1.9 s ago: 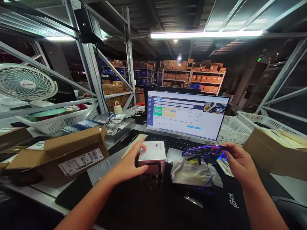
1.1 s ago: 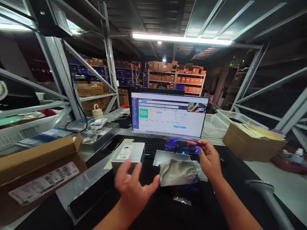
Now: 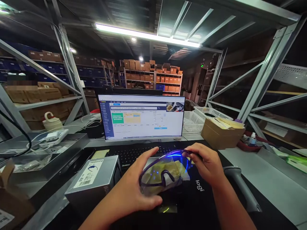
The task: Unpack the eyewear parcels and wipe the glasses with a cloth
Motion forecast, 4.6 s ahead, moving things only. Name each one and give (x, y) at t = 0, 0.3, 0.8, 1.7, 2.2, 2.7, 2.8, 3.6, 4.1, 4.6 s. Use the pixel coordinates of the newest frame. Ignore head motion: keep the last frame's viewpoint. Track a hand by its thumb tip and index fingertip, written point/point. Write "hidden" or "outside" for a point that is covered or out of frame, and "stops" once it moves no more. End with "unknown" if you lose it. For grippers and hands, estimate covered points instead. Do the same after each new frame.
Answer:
purple-framed sports glasses: (164, 171) (163, 167) (161, 164) (156, 161) (147, 156) (150, 154) (150, 153) (158, 159) (155, 156) (159, 162)
light grey cleaning cloth: hidden hidden hidden (192, 148) (174, 159) (174, 157) (171, 152) (153, 175) (153, 168) (161, 162)
left hand: (157, 197)/(155, 149) (156, 189)/(154, 152) (153, 170)/(157, 157) (147, 167)/(150, 155) (143, 163)/(145, 152) (144, 164)/(146, 152) (143, 163)/(145, 149) (152, 175)/(154, 152) (153, 169)/(151, 150) (154, 173)/(158, 154)
right hand: (189, 154)/(183, 152) (188, 155)/(181, 152) (182, 155)/(174, 149) (193, 143)/(194, 145) (174, 151)/(180, 158) (178, 143)/(175, 148) (178, 143)/(175, 149) (157, 168)/(171, 180) (156, 161)/(169, 178) (166, 155)/(179, 167)

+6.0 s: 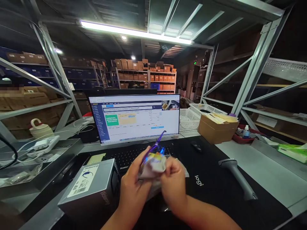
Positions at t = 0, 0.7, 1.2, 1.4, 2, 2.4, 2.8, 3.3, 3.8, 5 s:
purple-framed sports glasses: (153, 156) (148, 160) (155, 165) (147, 162) (146, 182) (152, 179) (153, 186) (152, 186) (152, 187) (152, 180)
light grey cleaning cloth: (153, 167) (147, 170) (164, 156) (171, 147) (170, 170) (163, 183) (171, 199) (157, 196) (156, 198) (176, 191)
left hand: (148, 171)/(148, 151) (149, 169)/(145, 149) (149, 174)/(158, 155) (138, 170)/(147, 151) (131, 187)/(150, 166) (142, 180)/(152, 167) (145, 185)/(154, 176) (146, 185)/(157, 177) (148, 188)/(159, 180) (143, 178)/(153, 168)
right hand: (155, 162)/(170, 174) (150, 170)/(165, 178) (168, 152)/(180, 156) (176, 144)/(189, 150) (174, 171)/(184, 171) (170, 179)/(175, 180) (173, 187)/(182, 184) (163, 185)/(171, 184) (163, 185)/(172, 187) (174, 186)/(184, 176)

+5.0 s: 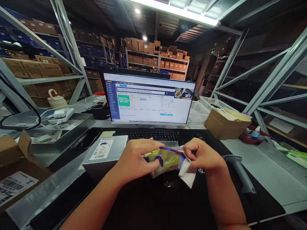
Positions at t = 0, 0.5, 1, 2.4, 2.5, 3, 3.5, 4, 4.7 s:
purple-framed sports glasses: (164, 158) (167, 160) (166, 160) (164, 159) (165, 162) (166, 166) (166, 164) (173, 144) (178, 152)
light grey cleaning cloth: (186, 171) (185, 171) (179, 171) (175, 168) (185, 172) (170, 179) (182, 175) (184, 147) (184, 163)
left hand: (157, 156)/(166, 148) (158, 158)/(169, 150) (159, 159)/(170, 151) (157, 160)/(170, 153) (156, 160)/(169, 151) (159, 167)/(174, 162) (156, 160)/(169, 153) (157, 150)/(157, 140) (167, 170)/(179, 157)
right hand: (185, 167)/(196, 161) (185, 167)/(195, 160) (179, 168)/(190, 165) (177, 166)/(187, 166) (181, 171)/(194, 169) (170, 170)/(187, 170) (183, 169)/(197, 168) (182, 149)/(196, 155) (180, 150)/(202, 152)

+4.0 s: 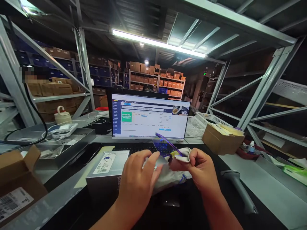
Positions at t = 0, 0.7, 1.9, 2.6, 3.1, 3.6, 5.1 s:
purple-framed sports glasses: (172, 157) (177, 165) (173, 166) (177, 164) (169, 156) (174, 161) (172, 180)
light grey cleaning cloth: (182, 160) (182, 174) (178, 156) (187, 164) (168, 165) (183, 162) (178, 187)
left hand: (158, 162)/(159, 152) (167, 183)/(178, 170) (166, 169)/(170, 164) (173, 175)/(174, 168) (160, 165)/(165, 161) (173, 169)/(171, 169) (164, 178)/(167, 187)
right hand: (180, 162)/(192, 167) (179, 162)/(197, 165) (178, 149)/(191, 155) (185, 155)/(196, 156) (168, 163)/(180, 170) (183, 150)/(193, 156) (179, 191)/(192, 181)

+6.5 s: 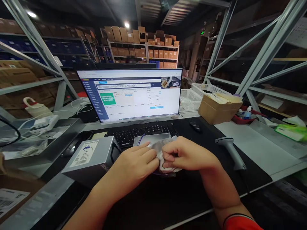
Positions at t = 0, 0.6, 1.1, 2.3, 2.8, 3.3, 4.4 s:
purple-framed sports glasses: (160, 165) (158, 166) (157, 165) (157, 167) (157, 163) stops
light grey cleaning cloth: (166, 163) (167, 164) (166, 169) (175, 163) (167, 166) (163, 163) (175, 154)
left hand: (153, 159)/(152, 167) (152, 160)/(153, 166) (153, 163)/(154, 169) (143, 162)/(150, 165) (148, 160)/(154, 166) (148, 162)/(158, 165) (147, 159)/(150, 162)
right hand: (165, 166)/(178, 162) (162, 169)/(175, 160) (160, 172)/(173, 164) (169, 170)/(181, 157) (162, 166)/(176, 156) (161, 163)/(171, 159) (173, 163)/(186, 148)

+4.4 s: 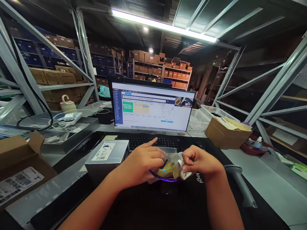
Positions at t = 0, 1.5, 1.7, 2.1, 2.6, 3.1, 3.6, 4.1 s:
purple-framed sports glasses: (166, 171) (167, 177) (167, 177) (164, 179) (166, 176) (168, 179) (170, 180) (170, 176)
light grey cleaning cloth: (184, 168) (174, 178) (174, 180) (178, 184) (174, 187) (189, 174) (191, 143) (203, 148)
left hand: (157, 167)/(160, 171) (159, 173)/(164, 179) (164, 176)/(169, 182) (160, 169)/(160, 176) (165, 174)/(166, 180) (161, 172)/(162, 179) (158, 174)/(163, 180) (157, 172)/(161, 176)
right hand: (182, 175)/(195, 165) (175, 176)/(181, 172) (177, 179)/(180, 176) (179, 182)/(189, 174) (169, 184)/(184, 176) (186, 175)/(196, 164) (192, 139)/(192, 140) (202, 139)/(206, 144)

